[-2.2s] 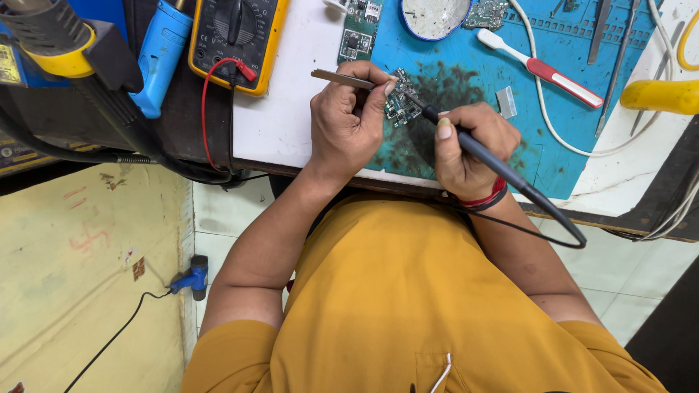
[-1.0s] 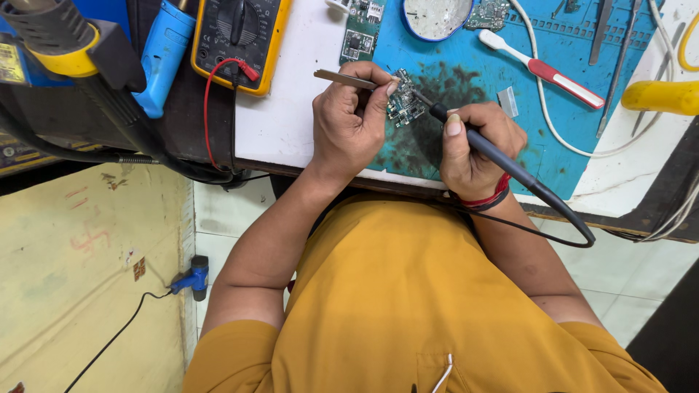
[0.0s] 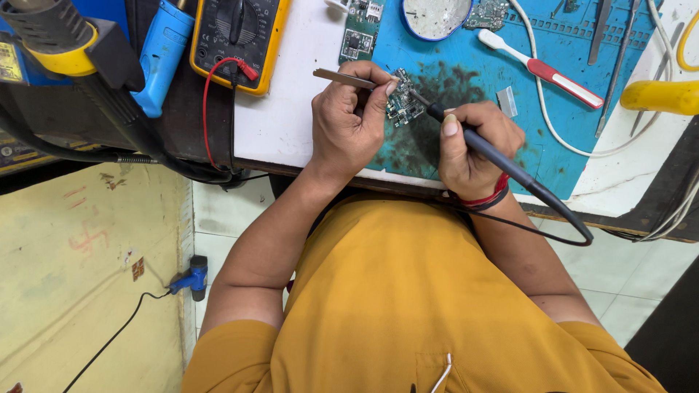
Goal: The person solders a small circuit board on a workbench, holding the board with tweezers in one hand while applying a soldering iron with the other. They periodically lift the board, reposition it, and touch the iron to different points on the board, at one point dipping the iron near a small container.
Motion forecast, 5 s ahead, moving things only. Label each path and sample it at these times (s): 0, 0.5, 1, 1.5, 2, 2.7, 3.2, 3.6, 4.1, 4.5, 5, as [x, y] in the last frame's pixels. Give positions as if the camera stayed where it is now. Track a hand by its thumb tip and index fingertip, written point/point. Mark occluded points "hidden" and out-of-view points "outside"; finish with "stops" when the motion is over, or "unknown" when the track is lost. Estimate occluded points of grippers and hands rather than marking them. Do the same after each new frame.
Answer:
dark blue soldering iron: [497, 156] [496, 158] [497, 156] [496, 157] [494, 159] [494, 160] [494, 161] [478, 151] [415, 131] [408, 123] [467, 136]
metal tweezers: [354, 81] [354, 80] [355, 80] [358, 82] [355, 81] [355, 80] [354, 80] [345, 72] [310, 63] [302, 66] [337, 90]
small green circuit board: [402, 99] [401, 100] [401, 100] [402, 99] [402, 100] [402, 100] [401, 100] [401, 96] [388, 91] [385, 92] [406, 106]
left hand: [393, 82]/[389, 80] [392, 82]/[388, 80] [394, 83]/[390, 81] [393, 84]/[389, 80] [393, 83]/[389, 81] [392, 83]/[388, 81] [393, 81]/[389, 79] [383, 72]/[377, 68] [346, 57]/[337, 50] [340, 60]/[329, 52] [381, 91]/[375, 81]
right hand: [450, 113]/[455, 118] [448, 116]/[455, 118] [450, 114]/[455, 117] [449, 116]/[454, 118] [446, 116]/[451, 118] [445, 119]/[452, 123] [448, 120]/[452, 122] [447, 110]/[452, 94] [402, 115]/[401, 80] [385, 117]/[398, 69] [437, 130]/[482, 84]

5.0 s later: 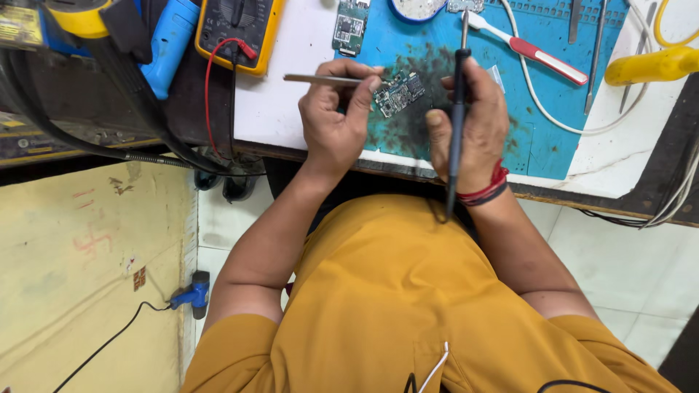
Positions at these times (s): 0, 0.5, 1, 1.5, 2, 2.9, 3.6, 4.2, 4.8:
dark blue soldering iron: [458, 118] [463, 169] [468, 175] [467, 175] [468, 175] [462, 174] [461, 175] [505, 174] [478, 162]
metal tweezers: [333, 81] [352, 105] [358, 109] [358, 115] [359, 116] [361, 116] [361, 116] [357, 113] [349, 104]
left hand: [374, 81]/[368, 72] [388, 101]/[382, 96] [393, 104]/[385, 97] [393, 109]/[385, 102] [394, 109]/[387, 104] [395, 109]/[386, 104] [395, 109]/[387, 104] [391, 108]/[382, 100] [385, 100]/[379, 93]
right hand: [428, 113]/[469, 68] [433, 141]/[444, 132] [435, 141]/[444, 139] [434, 141]/[442, 139] [434, 140]/[442, 138] [430, 139]/[440, 135] [430, 139]/[438, 135] [470, 119]/[477, 128] [436, 128]/[449, 120]

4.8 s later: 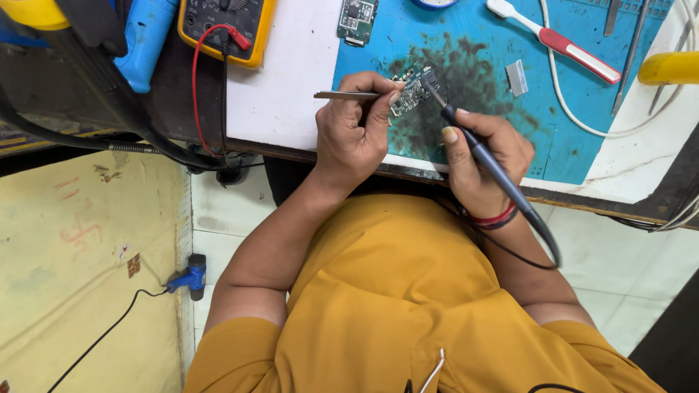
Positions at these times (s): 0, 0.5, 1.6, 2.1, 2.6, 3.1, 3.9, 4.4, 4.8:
dark blue soldering iron: [490, 163] [485, 175] [482, 176] [480, 174] [478, 175] [478, 174] [488, 176] [484, 174] [482, 175]
right hand: [447, 124]/[462, 115] [442, 130]/[452, 132] [439, 132]/[448, 130] stops

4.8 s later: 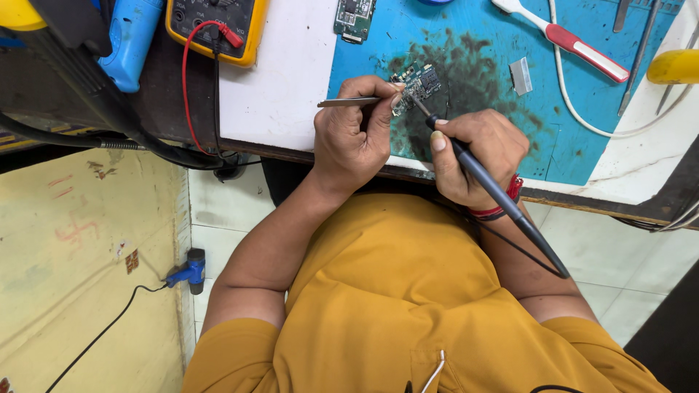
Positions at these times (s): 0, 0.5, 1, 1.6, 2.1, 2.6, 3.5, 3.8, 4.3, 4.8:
dark blue soldering iron: [483, 176] [484, 176] [479, 173] [479, 177] [480, 175] [484, 173] [482, 176] [481, 175] [478, 176] [449, 155]
right hand: [438, 128]/[446, 128] [438, 127]/[447, 128] [434, 126]/[444, 125] [433, 126]/[444, 125] [436, 127]/[446, 125] [440, 124]/[448, 125] [439, 126]/[448, 127] [439, 126]/[448, 127] [439, 126]/[448, 127] [428, 114]/[434, 94]

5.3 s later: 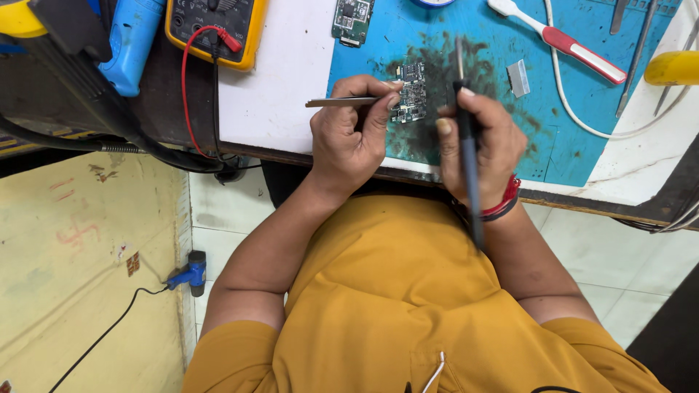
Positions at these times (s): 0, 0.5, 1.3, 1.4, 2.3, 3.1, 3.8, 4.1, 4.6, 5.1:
dark blue soldering iron: [467, 147] [478, 176] [477, 179] [476, 178] [476, 177] [486, 174] stops
right hand: [441, 111]/[461, 91] [431, 128]/[441, 121] [429, 128]/[441, 125] [428, 129]/[441, 123] [428, 128]/[441, 122] [437, 123]/[448, 120] stops

